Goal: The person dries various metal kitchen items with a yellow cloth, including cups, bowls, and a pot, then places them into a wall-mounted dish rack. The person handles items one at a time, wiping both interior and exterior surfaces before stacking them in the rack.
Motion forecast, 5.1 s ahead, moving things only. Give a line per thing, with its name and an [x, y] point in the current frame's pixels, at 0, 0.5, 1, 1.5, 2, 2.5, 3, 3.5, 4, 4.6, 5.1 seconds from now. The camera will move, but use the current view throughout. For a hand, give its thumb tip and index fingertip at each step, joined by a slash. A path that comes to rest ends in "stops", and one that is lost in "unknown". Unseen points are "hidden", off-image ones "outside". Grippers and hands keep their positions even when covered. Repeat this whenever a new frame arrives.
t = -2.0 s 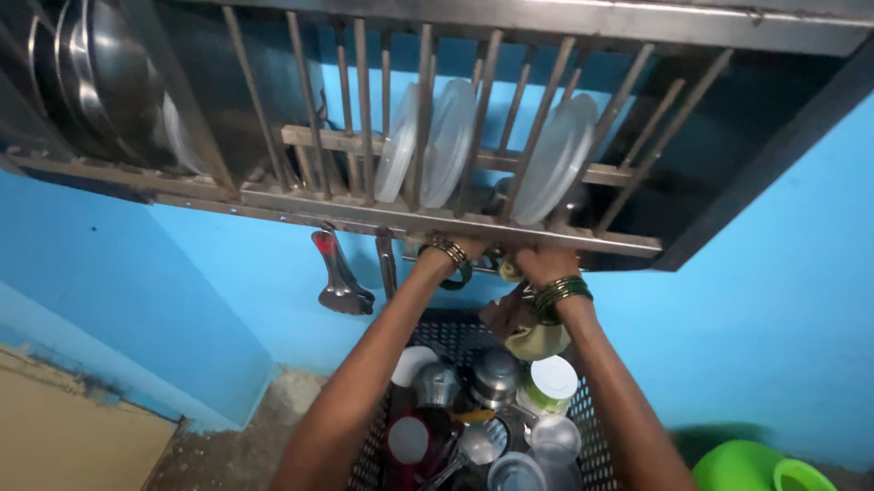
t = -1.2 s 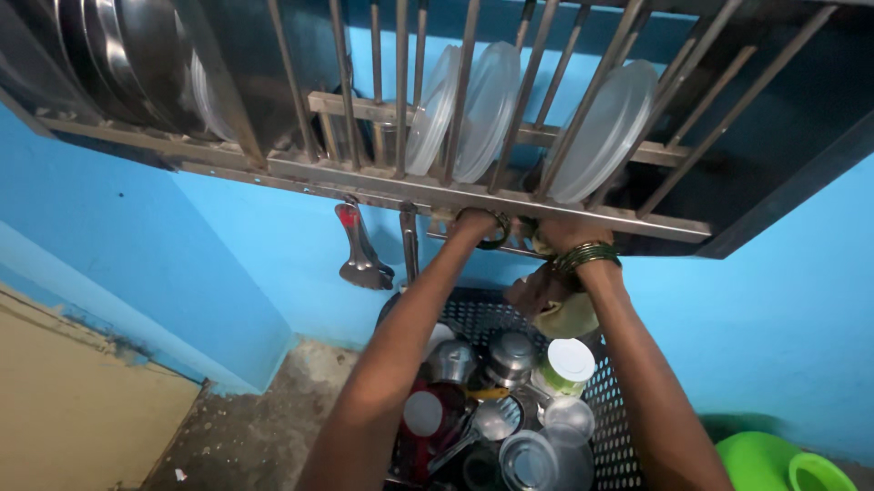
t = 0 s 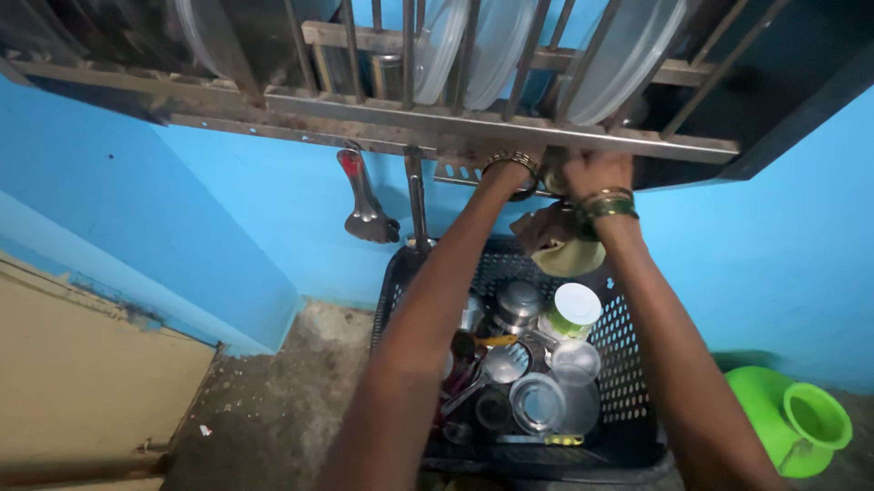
yellow and brown cloth: [560, 243] [573, 330] [558, 398] [539, 367] [517, 372] [561, 344] [554, 328] [569, 308] [499, 337] [541, 290] [544, 356]
round steel pot: [471, 314] [471, 314] [471, 314] [471, 314] [467, 300] [496, 334] [493, 321] [489, 321] [480, 310] [475, 291] [516, 309]
left hand: [553, 129]/[542, 131] [595, 251]/[590, 224] [563, 393]/[567, 376] [480, 313]/[478, 310] [457, 290]/[456, 288] [491, 307]/[476, 293] [527, 290]/[501, 281] [510, 300]/[491, 265] [510, 289]/[507, 309] [523, 288]/[513, 310] [499, 268]/[505, 290]
right hand: [569, 148]/[581, 129] [610, 222]/[610, 230] [565, 394]/[562, 386] [527, 358]/[536, 350] [501, 364]/[518, 358] [565, 324]/[579, 320] [572, 310]/[567, 279] [580, 292]/[567, 245] [496, 339]/[512, 300] [503, 313]/[518, 289] [561, 302]/[562, 290]

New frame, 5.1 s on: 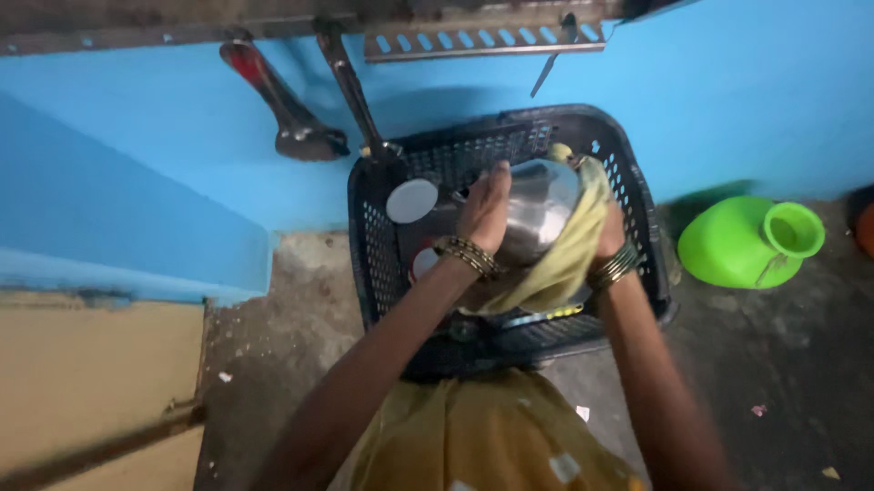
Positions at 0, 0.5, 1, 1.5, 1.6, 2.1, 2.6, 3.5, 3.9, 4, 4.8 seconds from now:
yellow and brown cloth: [567, 252] [600, 275] [638, 304] [600, 285] [616, 283] [615, 281] [643, 218] [637, 221] [641, 198] [690, 161] [562, 269]
round steel pot: [535, 211] [605, 178] [651, 228] [587, 192] [591, 210] [589, 197] [605, 142] [578, 169] [528, 194] [530, 192] [587, 207]
left hand: [502, 164]/[511, 188] [548, 177]/[565, 181] [567, 188]/[588, 199] [529, 194]/[547, 198] [524, 199]/[545, 201] [524, 198]/[549, 193] [604, 237]/[604, 218] [561, 189]/[501, 162] [474, 182]/[522, 176] [468, 187]/[516, 182] [521, 190]/[550, 194]
right hand: [579, 186]/[577, 171] [549, 232]/[549, 213] [627, 225]/[626, 209] [595, 213]/[598, 196] [612, 204]/[613, 186] [607, 201]/[612, 182] [621, 186]/[645, 172] [633, 178]/[626, 167] [698, 147]/[673, 126] [777, 109]/[733, 86] [572, 231]/[561, 224]

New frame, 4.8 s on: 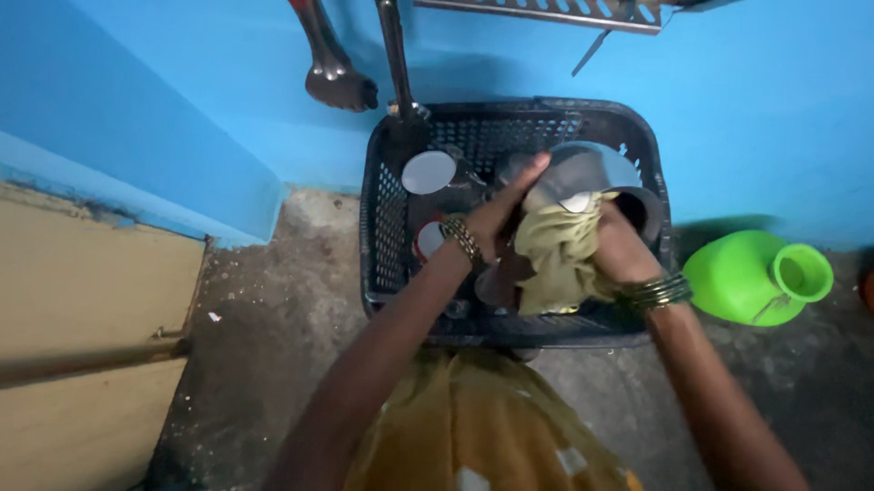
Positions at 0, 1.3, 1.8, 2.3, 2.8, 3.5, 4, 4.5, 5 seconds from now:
yellow and brown cloth: [557, 252] [554, 247] [554, 232] [604, 207] [565, 296] [554, 284] [538, 273] [519, 266] [524, 263]
round steel pot: [594, 194] [600, 178] [595, 159] [569, 162] [605, 192] [587, 198] [575, 196] stops
left hand: [532, 167]/[560, 179] [557, 186]/[569, 155] [562, 199]/[568, 144] [536, 154]/[550, 154] [585, 198]/[566, 167] [565, 196]/[549, 167] [565, 189]/[548, 161] [558, 190]/[536, 148] [556, 197]/[536, 155]
right hand: [575, 216]/[565, 208] [553, 242]/[556, 222] [561, 238]/[564, 220] [612, 206]/[607, 206] [588, 194]/[577, 195] [569, 207]/[566, 205] [538, 258]/[543, 238] [528, 258]/[525, 240] [525, 250]/[531, 214]

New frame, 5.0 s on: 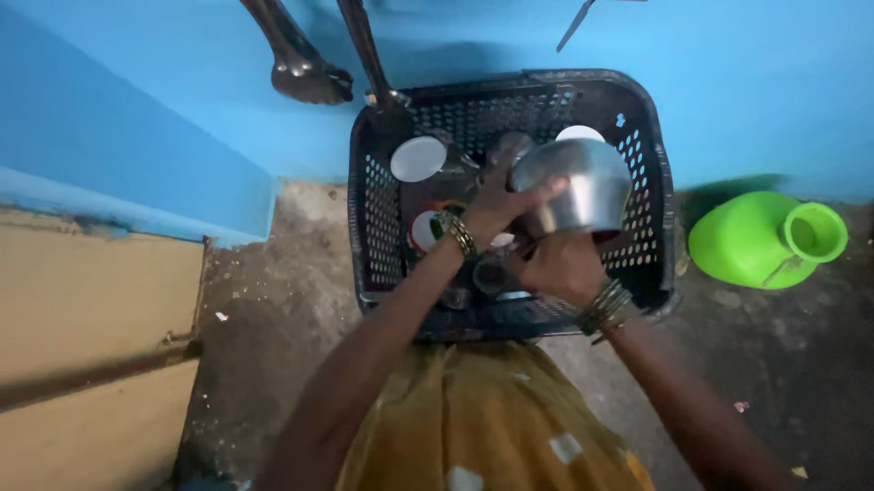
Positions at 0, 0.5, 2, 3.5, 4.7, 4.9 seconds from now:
yellow and brown cloth: [520, 262] [537, 263] [642, 258] [535, 259] [646, 194] [598, 229]
round steel pot: [571, 188] [582, 176] [606, 192] [579, 175] [517, 202] [523, 210]
left hand: [550, 189]/[527, 143] [561, 184]/[534, 136] [580, 190]/[566, 147] [551, 143]/[532, 139] [527, 157]/[511, 165] [549, 146]/[532, 163]
right hand: [521, 248]/[524, 209] [538, 246]/[541, 208] [556, 213]/[565, 176] [530, 234]/[548, 191] [708, 153]/[645, 173] [611, 189]/[593, 160]

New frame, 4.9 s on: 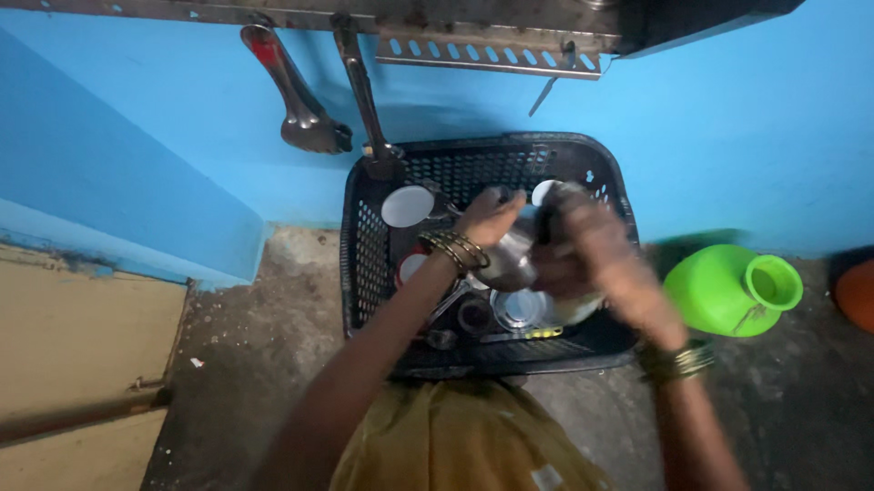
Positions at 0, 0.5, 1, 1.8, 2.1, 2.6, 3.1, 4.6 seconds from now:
yellow and brown cloth: [567, 259] [568, 189] [563, 197] [563, 238] [594, 184] [580, 284] [579, 269] [609, 195]
round steel pot: [503, 248] [516, 216] [495, 229] [529, 207] [523, 210] [576, 218] [566, 207] [583, 264]
left hand: [524, 191]/[510, 207] [561, 219]/[572, 187] [521, 183]/[533, 219] [584, 221]/[562, 209] [585, 201]/[562, 199] [520, 176]/[528, 188] [509, 215]/[529, 218] [554, 182]/[560, 204]
right hand: [576, 224]/[561, 200] [550, 206]/[551, 183] [523, 233]/[527, 207] [584, 201]/[578, 190] [566, 210]/[572, 197] [597, 223]/[577, 217] [623, 230]/[596, 208] [609, 205]/[586, 209]

